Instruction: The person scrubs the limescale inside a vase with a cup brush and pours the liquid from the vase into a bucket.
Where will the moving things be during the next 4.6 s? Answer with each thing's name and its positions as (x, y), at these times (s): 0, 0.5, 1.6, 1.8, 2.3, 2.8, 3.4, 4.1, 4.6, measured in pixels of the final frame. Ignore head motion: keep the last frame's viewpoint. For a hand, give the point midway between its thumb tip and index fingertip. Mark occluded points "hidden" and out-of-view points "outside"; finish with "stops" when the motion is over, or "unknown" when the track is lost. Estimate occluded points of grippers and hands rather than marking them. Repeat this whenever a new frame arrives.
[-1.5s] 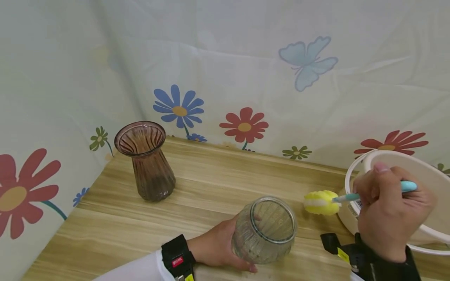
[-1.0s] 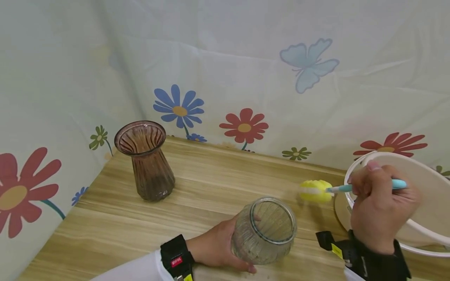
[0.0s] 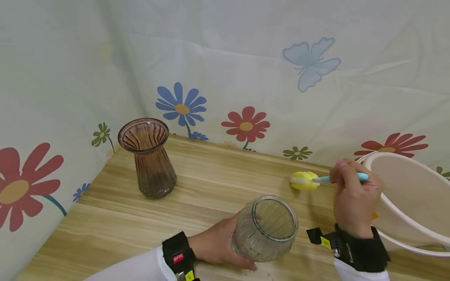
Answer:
yellow sponge cup brush with teal handle: (328, 180) (326, 179) (330, 199) (331, 206) (333, 218) (327, 221) (319, 220) stops
right hand: (340, 169) (342, 169) (350, 204) (349, 218) (352, 232) (349, 242) (333, 242) (330, 245) (296, 235)

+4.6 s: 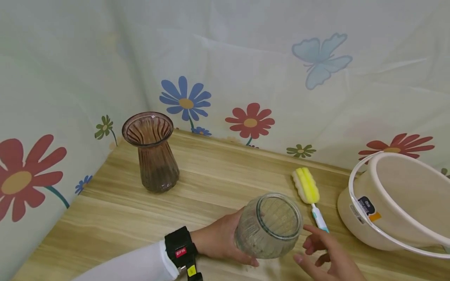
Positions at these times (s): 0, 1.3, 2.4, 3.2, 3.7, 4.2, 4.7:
clear ribbed glass vase: (268, 227) (265, 227) (264, 227) (264, 227) (269, 222) (284, 211) (306, 195)
left hand: (263, 231) (261, 235) (262, 235) (262, 234) (263, 225) (269, 224) (279, 212)
right hand: (298, 233) (264, 226) (266, 226) (263, 223) (269, 221) (279, 212) (299, 197)

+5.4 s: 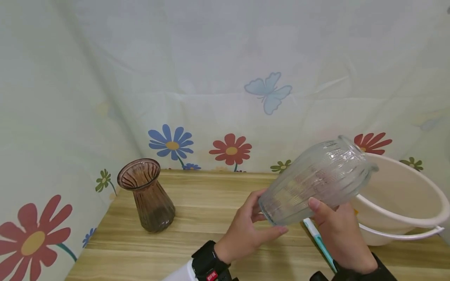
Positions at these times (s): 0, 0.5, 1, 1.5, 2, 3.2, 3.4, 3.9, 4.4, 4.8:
clear ribbed glass vase: (316, 182) (335, 175) (344, 175) (350, 173) (354, 175) (364, 175) (362, 176) (349, 176) (329, 179) (307, 185)
left hand: (282, 206) (295, 198) (311, 190) (323, 183) (335, 177) (350, 173) (348, 174) (323, 178) (298, 191) (282, 206)
right hand: (311, 183) (338, 168) (351, 165) (361, 161) (369, 165) (377, 167) (375, 166) (361, 166) (334, 172) (309, 178)

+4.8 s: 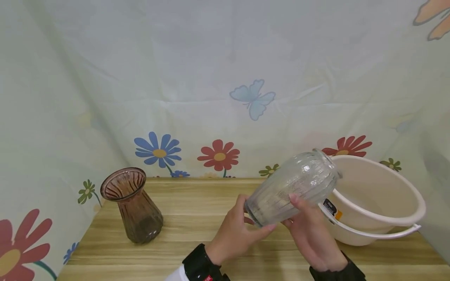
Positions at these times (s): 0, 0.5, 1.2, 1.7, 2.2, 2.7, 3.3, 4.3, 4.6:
clear ribbed glass vase: (292, 188) (273, 197) (252, 209) (244, 217) (242, 221) (242, 222) (230, 219) (219, 208) (215, 206)
left hand: (269, 210) (265, 218) (257, 219) (248, 222) (247, 228) (247, 229) (233, 224) (220, 213) (217, 211)
right hand: (294, 181) (266, 201) (254, 209) (245, 218) (243, 222) (243, 223) (233, 220) (223, 208) (220, 206)

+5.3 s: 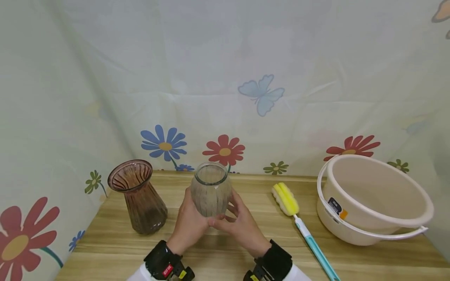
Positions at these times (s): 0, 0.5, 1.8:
clear ribbed glass vase: (211, 191) (202, 185) (192, 174)
left hand: (216, 195) (207, 188) (197, 178)
right hand: (223, 197) (218, 194) (214, 175)

